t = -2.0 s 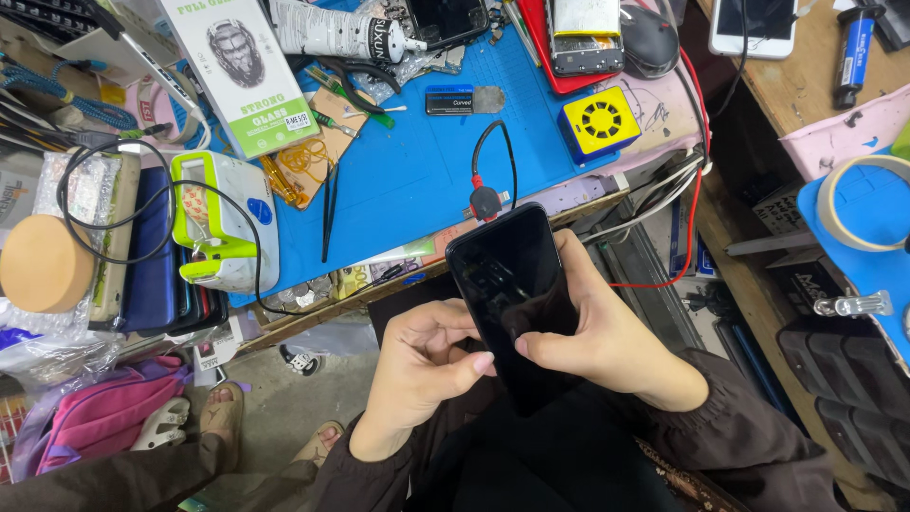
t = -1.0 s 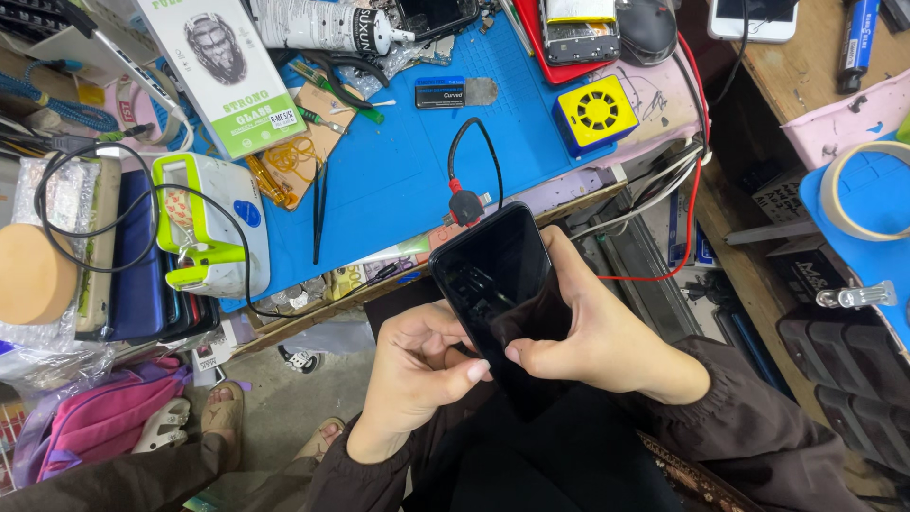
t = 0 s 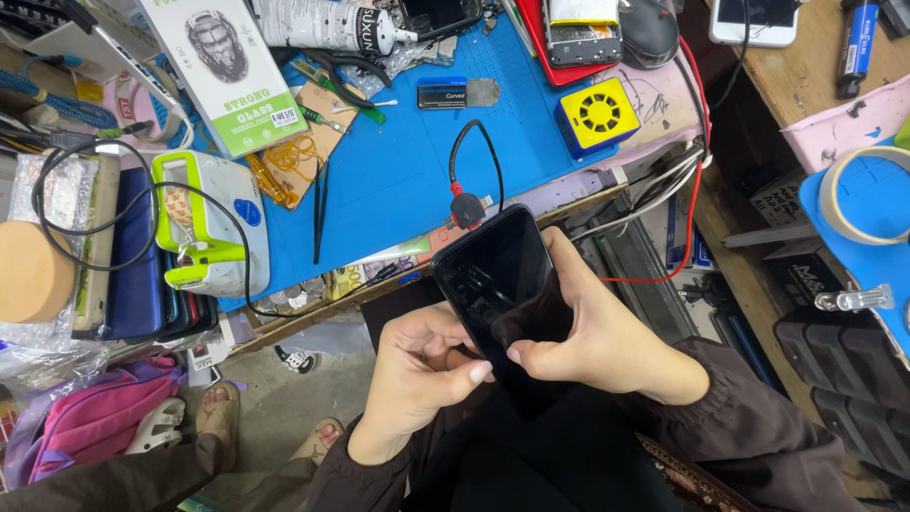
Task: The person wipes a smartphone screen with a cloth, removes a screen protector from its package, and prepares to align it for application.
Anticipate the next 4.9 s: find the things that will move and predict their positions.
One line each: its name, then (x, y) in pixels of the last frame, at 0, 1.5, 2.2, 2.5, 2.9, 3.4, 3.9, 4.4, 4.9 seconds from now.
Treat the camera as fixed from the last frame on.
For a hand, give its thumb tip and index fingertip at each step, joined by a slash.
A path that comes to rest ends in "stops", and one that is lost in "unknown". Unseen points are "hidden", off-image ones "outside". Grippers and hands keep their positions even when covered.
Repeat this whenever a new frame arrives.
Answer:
black smartphone: (509, 310) (524, 290) (521, 293) (527, 291) (523, 292) (518, 285) (546, 288) (533, 306) (522, 307)
red and black multi-plug charging cable: (466, 209) (504, 173) (501, 183) (505, 183) (496, 183) (532, 165) (545, 166) (500, 188) (480, 201)
left hand: (485, 366)/(481, 335) (473, 318)/(487, 299) (493, 336)/(489, 310) (502, 358)/(494, 309) (500, 351)/(494, 308) (513, 350)/(494, 276) (490, 331)/(493, 277) (492, 352)/(487, 319) (488, 359)/(475, 333)
right hand: (514, 355)/(504, 240) (558, 275)/(530, 233) (516, 326)/(525, 236) (517, 327)/(528, 238) (517, 327)/(524, 238) (547, 291)/(536, 227) (534, 317)/(535, 229) (529, 341)/(528, 252) (528, 349)/(517, 245)

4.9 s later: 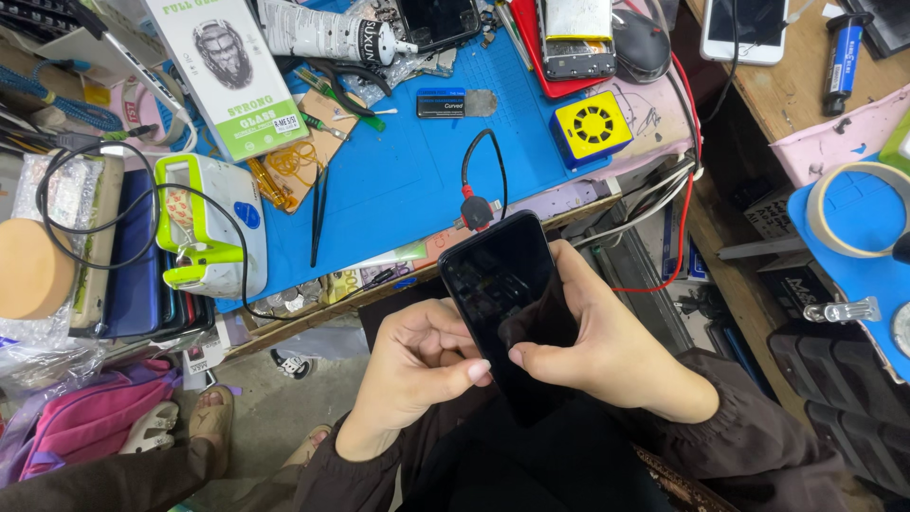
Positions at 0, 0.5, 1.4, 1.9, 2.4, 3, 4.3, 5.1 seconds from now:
black smartphone: (513, 316) (515, 317) (512, 313) (511, 305) (511, 306) (506, 302) (455, 328) (480, 331)
red and black multi-plug charging cable: (475, 212) (474, 213) (468, 209) (485, 197) (482, 203) (489, 193) hidden (552, 421)
left hand: (480, 367)/(467, 341) (481, 365)/(472, 342) (479, 360)/(473, 329) (491, 351)/(473, 322) (488, 357)/(474, 336) (499, 346)/(477, 303) (420, 320)/(413, 295) (498, 346)/(463, 293)
right hand: (519, 357)/(510, 255) (518, 359)/(510, 261) (520, 350)/(506, 262) (516, 348)/(516, 252) (509, 346)/(515, 252) (530, 301)/(513, 259) (548, 355)/(538, 301) (524, 340)/(526, 311)

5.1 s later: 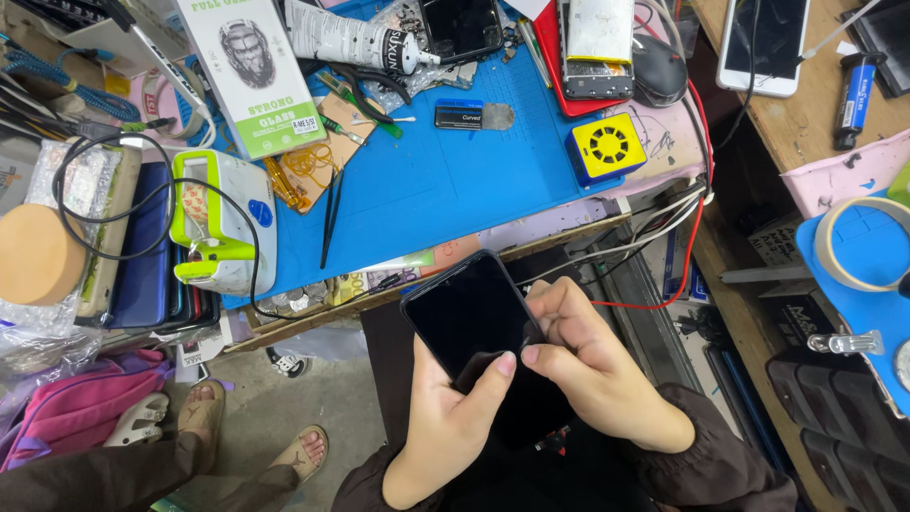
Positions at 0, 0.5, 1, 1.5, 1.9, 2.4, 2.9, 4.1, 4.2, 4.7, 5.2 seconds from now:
black smartphone: (486, 344) (485, 344) (487, 351) (485, 348) (485, 346) (482, 345) (484, 366) stops
red and black multi-plug charging cable: (555, 438) (549, 435) (541, 447) (539, 445) (543, 440) (537, 440) (511, 473) stops
left hand: (504, 360)/(471, 305) (505, 359)/(473, 308) (505, 365)/(476, 312) (503, 363)/(473, 311) (506, 362)/(477, 309) (496, 354)/(470, 310) (503, 370)/(477, 309) (508, 378)/(481, 314) stops
right hand: (530, 355)/(533, 326) (531, 352)/(529, 316) (533, 358)/(533, 331) (531, 356)/(528, 329) (524, 345)/(529, 322) (534, 352)/(525, 323) (540, 367)/(527, 346) stops

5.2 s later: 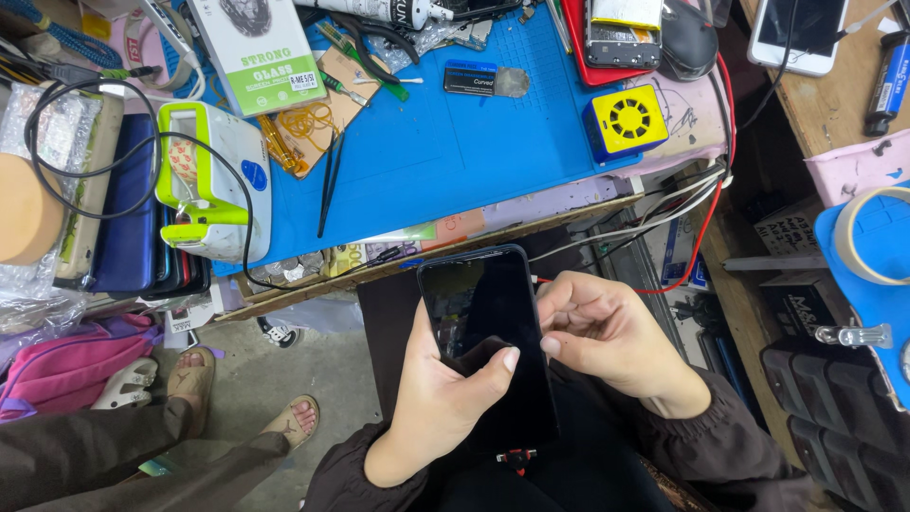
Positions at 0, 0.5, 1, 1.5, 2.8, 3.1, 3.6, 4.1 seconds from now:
red and black multi-plug charging cable: (516, 458) (514, 455) (515, 448) (517, 441) (533, 436) (533, 434) stops
left hand: (513, 356)/(488, 287) (512, 355)/(487, 285) (516, 351)/(490, 285) (502, 334)/(470, 276) (513, 346)/(463, 270) (510, 345)/(463, 272) stops
right hand: (545, 343)/(541, 329) (543, 344)/(540, 330) (544, 340)/(538, 327) (543, 362)/(524, 316) (536, 335)/(532, 316) (533, 344)/(534, 317) (529, 346)/(527, 312) (528, 342)/(530, 311)

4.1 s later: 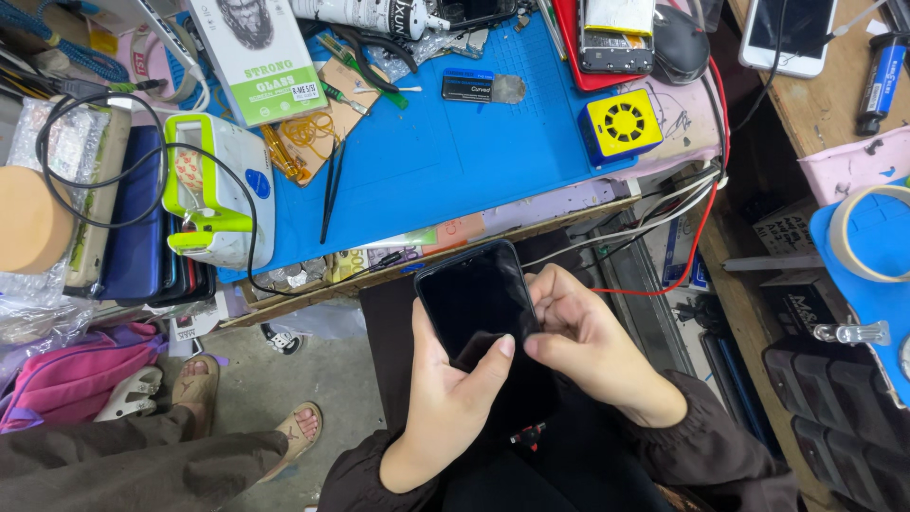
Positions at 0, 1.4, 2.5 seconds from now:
black smartphone: (488, 336) (490, 331) (517, 341)
left hand: (506, 341)/(465, 277) (491, 324)/(491, 290) (537, 377)/(531, 335)
right hand: (528, 342)/(530, 311) (525, 305)/(520, 246) (503, 337)/(515, 308)

